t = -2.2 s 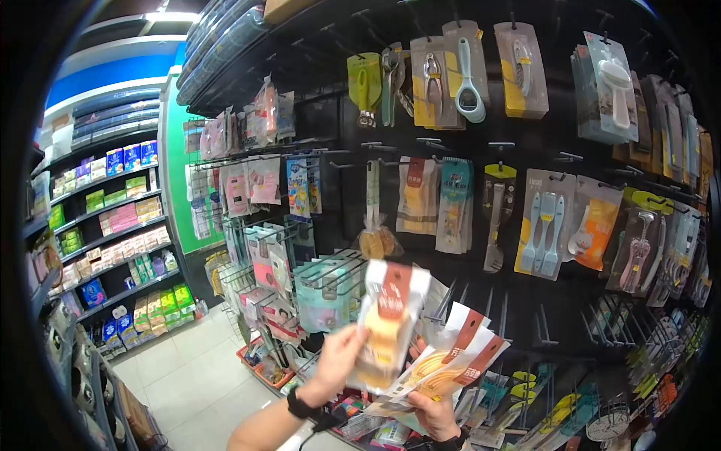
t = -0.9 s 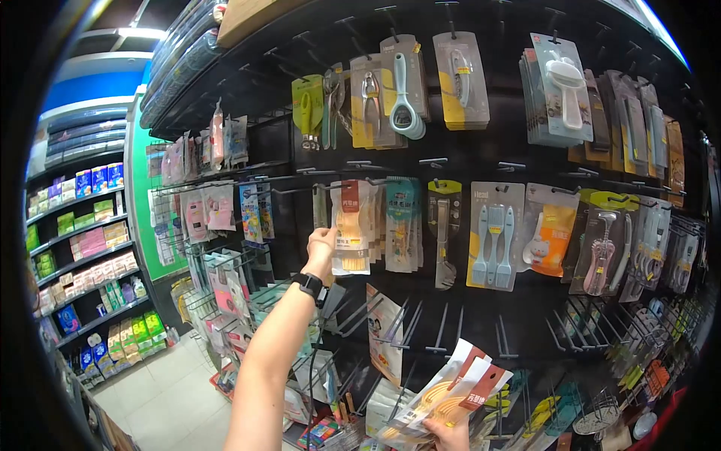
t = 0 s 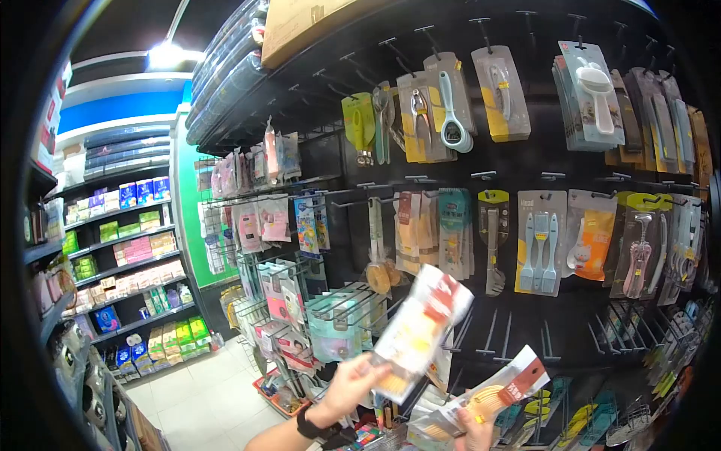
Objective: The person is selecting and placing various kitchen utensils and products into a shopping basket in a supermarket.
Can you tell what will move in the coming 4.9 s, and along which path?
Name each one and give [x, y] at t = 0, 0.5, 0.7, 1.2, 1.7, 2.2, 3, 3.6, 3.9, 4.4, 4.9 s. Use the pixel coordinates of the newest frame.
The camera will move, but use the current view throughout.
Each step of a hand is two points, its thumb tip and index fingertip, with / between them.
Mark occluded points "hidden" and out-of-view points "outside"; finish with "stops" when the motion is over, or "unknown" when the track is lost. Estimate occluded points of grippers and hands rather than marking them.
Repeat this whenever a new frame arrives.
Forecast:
white and brown utensil packet: [419, 333] [377, 247] [376, 252] [400, 241] [399, 240] [399, 240] hidden hidden hidden hidden hidden
white and brown utensil packet: [490, 397] [509, 406] [511, 408] [514, 409] [483, 402] [369, 275] [386, 248] [419, 251] hidden hidden hidden
left hand: [381, 358]/[386, 351] [364, 271]/[368, 268] [360, 276]/[365, 272] [386, 263]/[389, 263] [437, 431]/[441, 416] [364, 294]/[367, 289] [377, 272]/[374, 268] [446, 449]/[453, 448] outside unknown
right hand: [461, 410]/[474, 398] [475, 421]/[491, 409] [477, 421]/[492, 409] [483, 425]/[498, 410] [456, 414]/[460, 404] [444, 415]/[440, 399] [465, 420]/[463, 408] outside unknown

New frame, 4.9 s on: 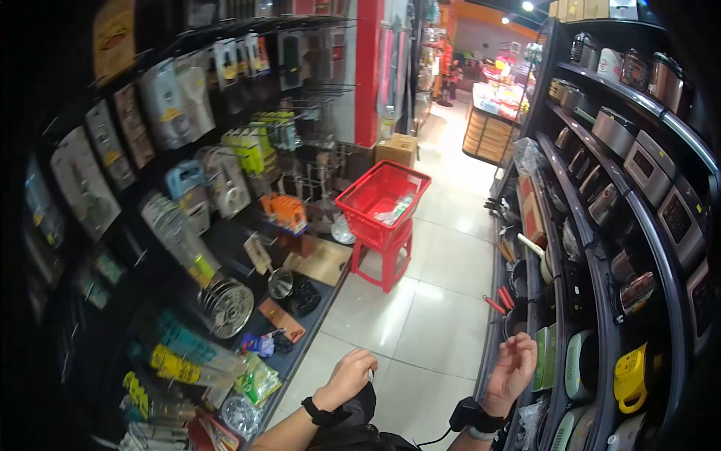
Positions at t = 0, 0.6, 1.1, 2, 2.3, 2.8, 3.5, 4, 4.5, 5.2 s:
left hand: [369, 365]/[374, 366] [426, 259]/[420, 260] [397, 190]/[393, 191] [399, 217]/[394, 214] [400, 210]/[396, 213] [403, 210]/[397, 214] [392, 219]/[389, 221] [379, 180]/[380, 181] [394, 159]/[394, 161] [387, 163]/[376, 165]
right hand: [524, 347]/[524, 352] [547, 221]/[540, 227] [529, 165]/[525, 168] [492, 157]/[491, 161] [483, 154]/[482, 157] [475, 150]/[474, 154] [466, 147]/[465, 149] [421, 162]/[422, 158] [419, 156]/[407, 160] [401, 173]/[390, 177]

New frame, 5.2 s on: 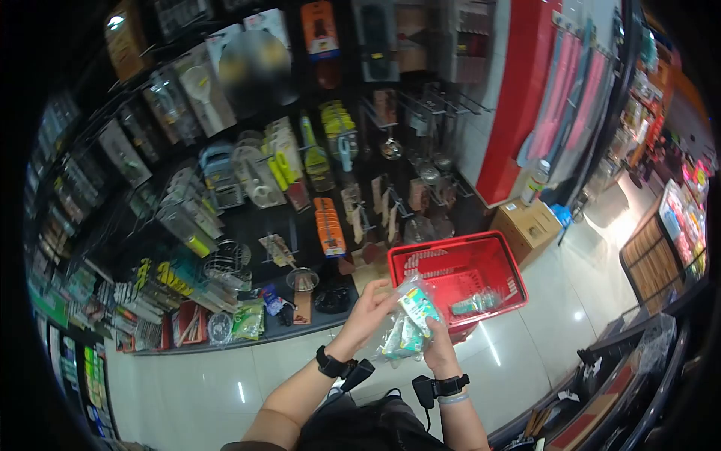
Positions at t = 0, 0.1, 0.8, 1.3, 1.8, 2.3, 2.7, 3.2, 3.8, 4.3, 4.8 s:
clear bag of floss picks with green label: [417, 307] [397, 297] [141, 343] [114, 359] [104, 299] [108, 264] [96, 256] [98, 252] [100, 252] [123, 220] [114, 213]
clear bag of floss picks with green label: hidden hidden hidden hidden hidden [133, 277] [133, 277] [135, 273] [139, 269] [144, 267] [145, 268]
left hand: [394, 300]/[390, 286] [356, 317]/[356, 302] [155, 369]/[143, 354] [120, 365]/[115, 361] [110, 309]/[111, 304] [114, 270]/[116, 262] [109, 260]/[106, 250] [109, 254]/[106, 243] [109, 251]/[106, 239] [126, 215]/[124, 205] [128, 249]/[137, 246]
right hand: [429, 317]/[423, 304] [417, 309]/[401, 301] [175, 348]/[179, 337] [134, 360]/[138, 346] [118, 319]/[124, 297] [134, 294]/[144, 267] [132, 292]/[145, 268] [134, 287]/[147, 265] [138, 282]/[151, 261] [142, 280]/[157, 259] [146, 277]/[157, 263]

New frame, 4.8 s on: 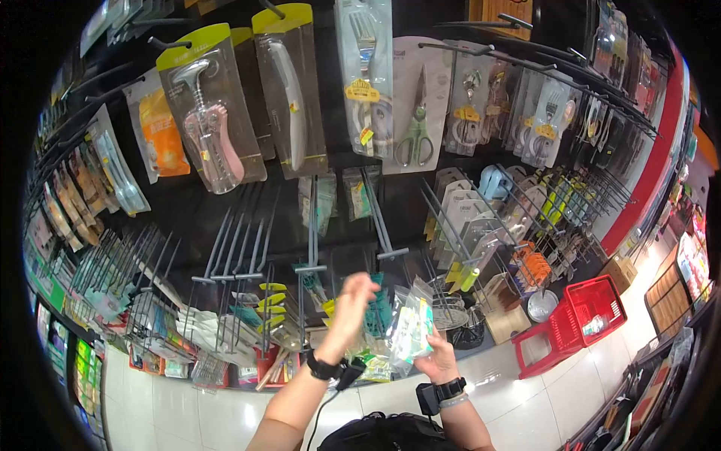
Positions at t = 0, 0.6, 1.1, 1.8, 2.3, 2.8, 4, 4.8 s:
clear bag of floss picks with green label: [415, 324] [383, 323] [332, 299] [330, 261] [328, 216] stops
clear bag of floss picks with green label: hidden hidden [389, 345] [398, 333] [406, 331] [382, 316] [361, 200] [357, 206]
clear bag of floss picks with green label: hidden hidden [410, 327] [421, 321] [431, 319] [436, 318] [441, 329] [382, 307]
left hand: [377, 292]/[378, 285] [359, 327]/[348, 306] [315, 306]/[309, 280] [323, 262]/[306, 231] [328, 260]/[325, 249] [378, 284]/[381, 288] [359, 185]/[357, 189] [374, 261]/[383, 266]
right hand: [424, 339]/[418, 313] [398, 350]/[397, 322] [406, 353]/[403, 323] [418, 345]/[416, 317] [422, 342]/[424, 313] [425, 343]/[436, 307] [435, 345]/[439, 322] [399, 348]/[400, 313]

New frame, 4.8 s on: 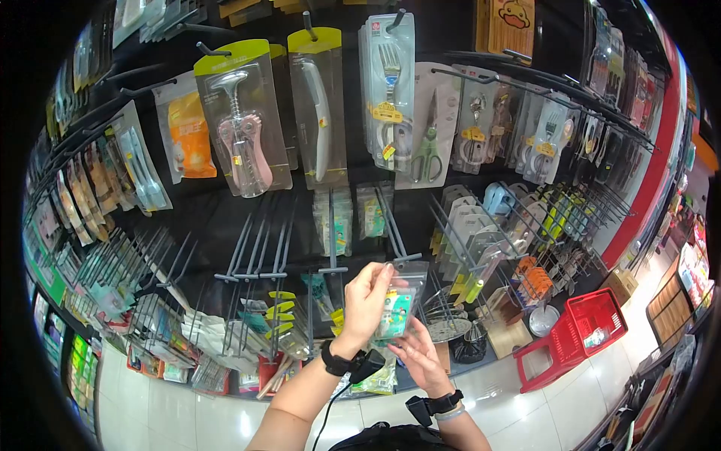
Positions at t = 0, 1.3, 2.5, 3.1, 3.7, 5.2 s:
clear bag of floss picks with green label: [395, 309] [398, 223] stops
left hand: [389, 267]/[395, 272] [401, 270]/[406, 266] [601, 330]/[598, 331] [589, 339]/[588, 329] [591, 344]/[591, 336] [601, 311]/[593, 306]
right hand: [409, 350]/[409, 319] [538, 367]/[538, 350] [641, 381]/[639, 380] [629, 374]/[626, 375] [630, 368]/[627, 368] [603, 335]/[597, 322]

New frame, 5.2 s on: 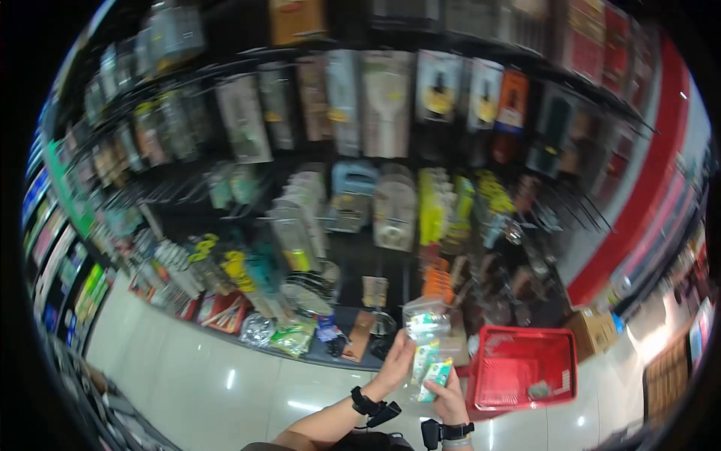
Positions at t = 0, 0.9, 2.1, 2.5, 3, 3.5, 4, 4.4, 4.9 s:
clear bag of floss picks with green label: [425, 322] [170, 220] [217, 188] [217, 182] [217, 182] [217, 182] hidden hidden hidden
clear bag of floss picks with green label: [424, 361] [220, 272] [228, 242] [217, 241] [195, 207] [217, 204] [243, 183] [218, 176] [218, 176]
clear bag of floss picks with green label: [436, 377] [272, 304] [273, 284] [260, 279] [253, 271] [264, 270] [274, 277] [252, 271] [216, 217]
left hand: [414, 342]/[420, 332] [183, 227]/[192, 226] [219, 193]/[226, 197] [221, 240]/[230, 241] [204, 202]/[209, 205] [221, 190]/[226, 194] [245, 181]/[247, 184] [243, 249]/[248, 252] [204, 198]/[208, 203]
right hand: [429, 386]/[438, 364] [261, 311]/[274, 292] [265, 289]/[273, 278] [250, 281]/[259, 268] [245, 280]/[254, 265] [258, 281]/[264, 269] [269, 282]/[274, 273] [247, 281]/[252, 271] [250, 280]/[255, 269]

